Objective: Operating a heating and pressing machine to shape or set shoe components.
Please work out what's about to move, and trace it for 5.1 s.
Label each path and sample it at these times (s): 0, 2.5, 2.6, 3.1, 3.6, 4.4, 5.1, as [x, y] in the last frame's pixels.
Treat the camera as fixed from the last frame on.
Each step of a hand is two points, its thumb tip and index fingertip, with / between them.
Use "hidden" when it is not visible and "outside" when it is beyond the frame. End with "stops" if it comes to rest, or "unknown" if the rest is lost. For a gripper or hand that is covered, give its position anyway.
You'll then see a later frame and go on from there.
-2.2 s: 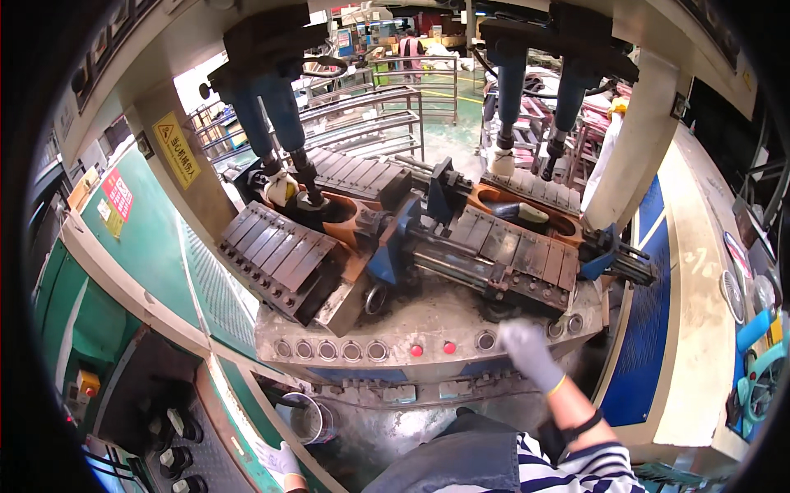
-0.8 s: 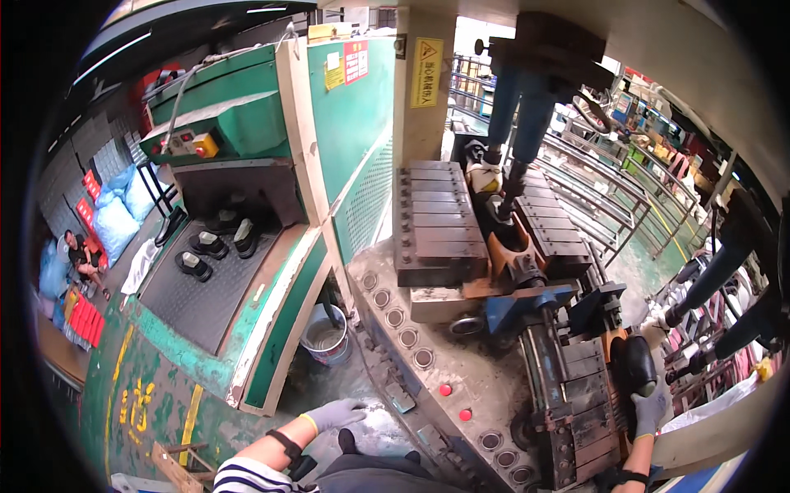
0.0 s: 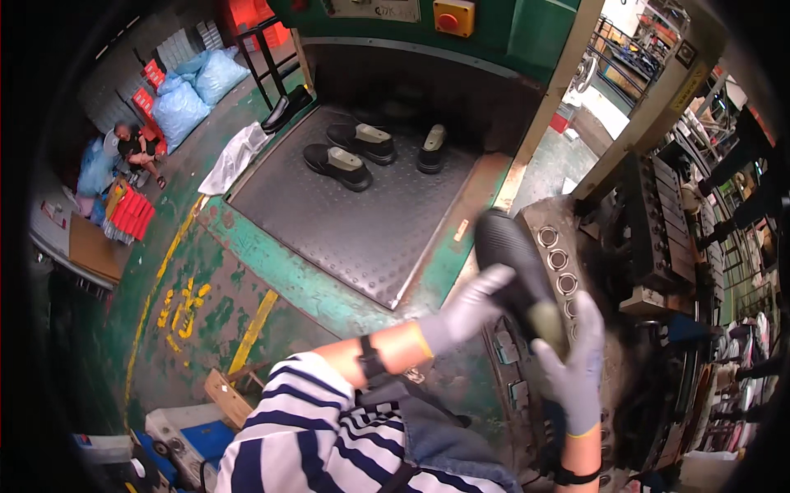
right hand: [544, 347]/[577, 303] [340, 491]/[336, 488] [341, 490]/[335, 486] outside/[325, 491] outside outside outside

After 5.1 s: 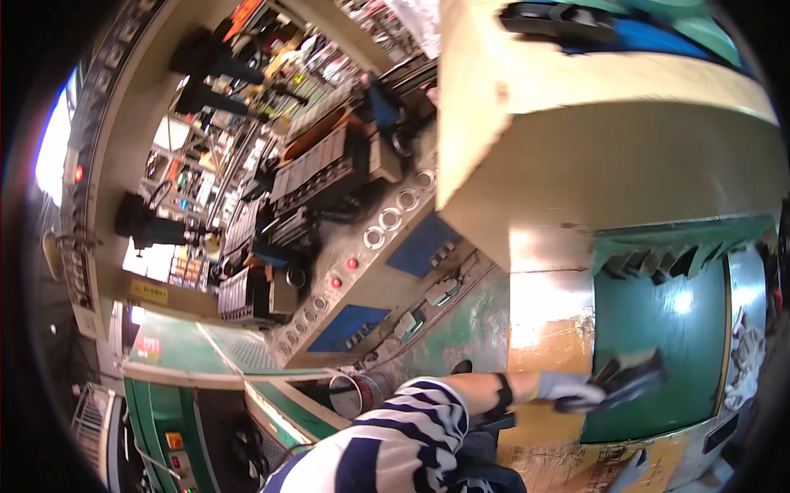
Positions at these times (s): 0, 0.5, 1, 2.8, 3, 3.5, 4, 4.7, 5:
black shoe on a last: [615, 382] [410, 382] [311, 247] [330, 148] [331, 147] [294, 146] hidden hidden hidden
left hand: [602, 398]/[596, 406] [359, 396]/[390, 378] [272, 381]/[277, 371] [383, 391]/[387, 390] [377, 387]/[380, 386] [313, 418]/[307, 421] [315, 441]/[305, 448] [311, 438]/[303, 444] [313, 435]/[302, 441]
right hand: [638, 450]/[656, 450] [436, 370]/[436, 358] [319, 244]/[320, 237] [346, 140]/[339, 128] [345, 139]/[338, 128] [303, 115]/[312, 123] [463, 308]/[470, 307] [475, 321]/[487, 319] [455, 303]/[457, 304]

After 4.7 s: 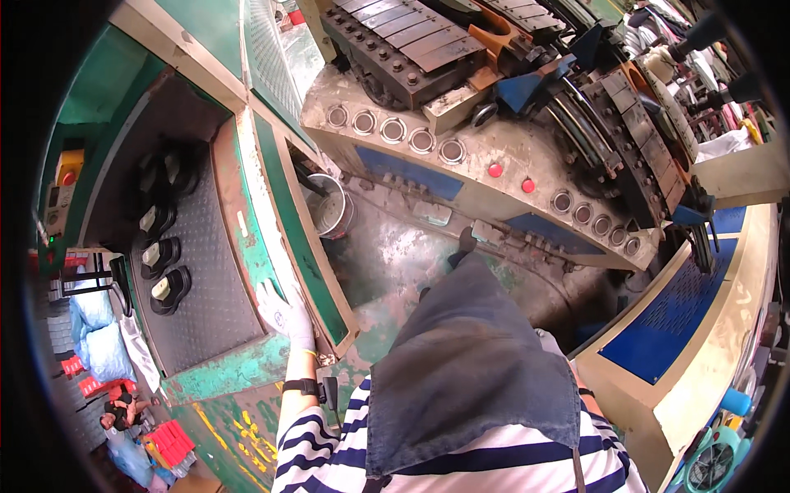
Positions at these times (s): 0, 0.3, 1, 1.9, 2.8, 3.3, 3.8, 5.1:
black shoe on a last: [444, 3] [444, 3] [444, 3] [441, 3] [216, 227] [206, 243] hidden hidden
left hand: [288, 285]/[266, 280] [292, 281]/[268, 273] [282, 196]/[245, 189] [282, 203]/[246, 196] [196, 230]/[225, 206] [185, 224]/[203, 224] [385, 242]/[393, 230] [598, 416]/[596, 404]
right hand: [526, 335]/[527, 339] [535, 314]/[531, 311] [466, 18]/[475, 10] [446, 12]/[464, 4] [250, 250]/[245, 206] [386, 332]/[392, 309] [480, 416]/[483, 417] [467, 466]/[463, 480]

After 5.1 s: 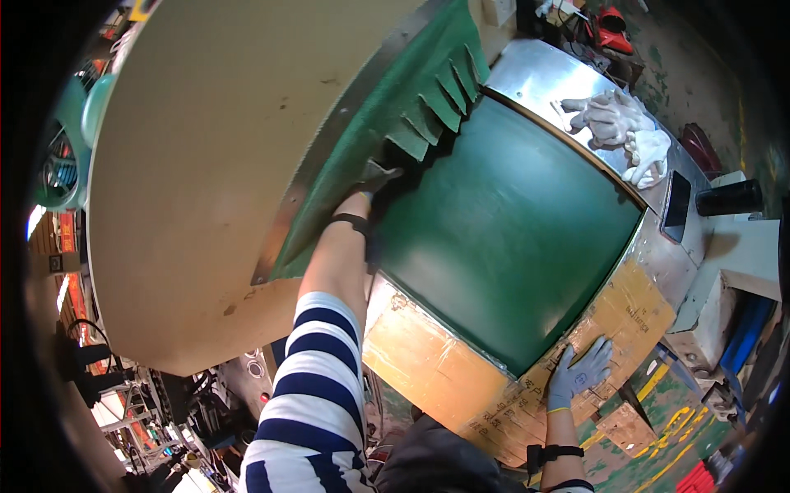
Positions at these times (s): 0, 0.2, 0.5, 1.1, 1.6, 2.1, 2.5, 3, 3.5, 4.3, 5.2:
black shoe on a last: hidden [457, 195] [441, 413] outside [199, 469] [212, 466] [218, 459] [217, 461] [203, 471] stops
left hand: [395, 146]/[391, 155] [475, 212]/[463, 206] [428, 437]/[436, 408] outside/[267, 490] outside outside outside outside outside outside outside
right hand: [574, 347]/[606, 339] [591, 344]/[618, 337] [576, 328]/[583, 315] [273, 478]/[278, 470] [190, 467]/[192, 460] [207, 468]/[202, 458] [217, 455]/[210, 450] [216, 458]/[208, 452] [207, 480]/[204, 475] [303, 388]/[320, 381] [157, 348]/[166, 352]

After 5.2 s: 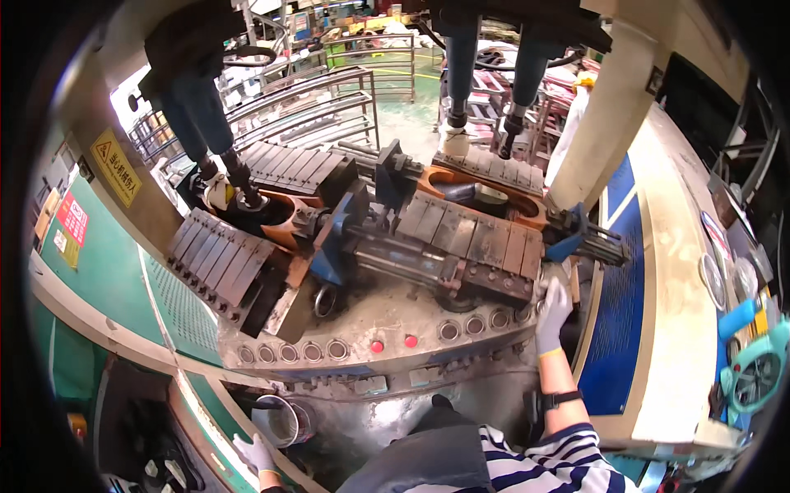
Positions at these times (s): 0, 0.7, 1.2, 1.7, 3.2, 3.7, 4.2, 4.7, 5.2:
black shoe on a last: [474, 195] [458, 194] [452, 182] [399, 270] hidden hidden hidden hidden hidden
left hand: [257, 436]/[234, 435] outside [352, 453]/[342, 448] [342, 409]/[330, 341] outside/[190, 492] outside/[518, 491] [627, 449]/[619, 437] [618, 428]/[613, 412] [601, 484]/[593, 478]
right hand: [555, 281]/[541, 285] [471, 212]/[470, 188] [480, 191]/[473, 166] [464, 277]/[475, 216] outside outside outside outside outside

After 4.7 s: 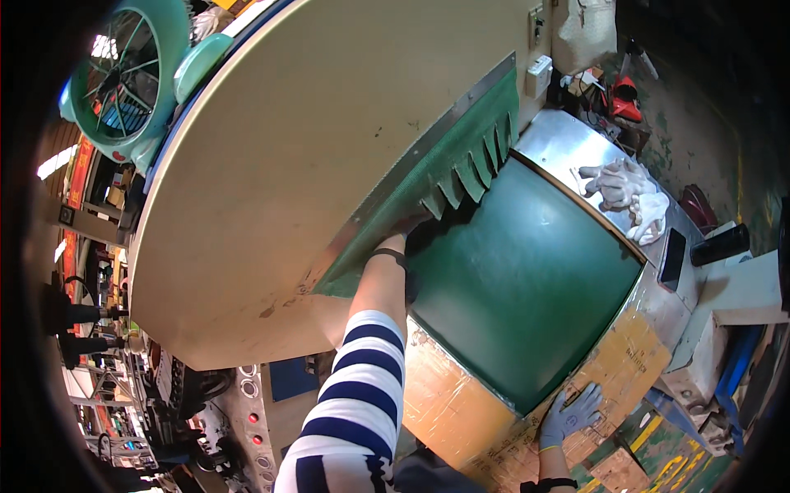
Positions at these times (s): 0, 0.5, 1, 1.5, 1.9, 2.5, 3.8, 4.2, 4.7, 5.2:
black shoe on a last: hidden [463, 290] [407, 458] [238, 443] [140, 346] [154, 336] [165, 342] [150, 349] stops
left hand: [438, 206]/[421, 202] [464, 305]/[463, 300] [371, 488]/[393, 462] outside outside outside outside outside outside outside
right hand: [566, 393]/[596, 384] [572, 384]/[598, 375] [435, 436]/[431, 424] [236, 436]/[241, 429] [144, 330]/[147, 322] [148, 323]/[151, 315] [169, 328]/[162, 321] [134, 327]/[132, 318] [279, 425]/[296, 419] [330, 403]/[358, 390]

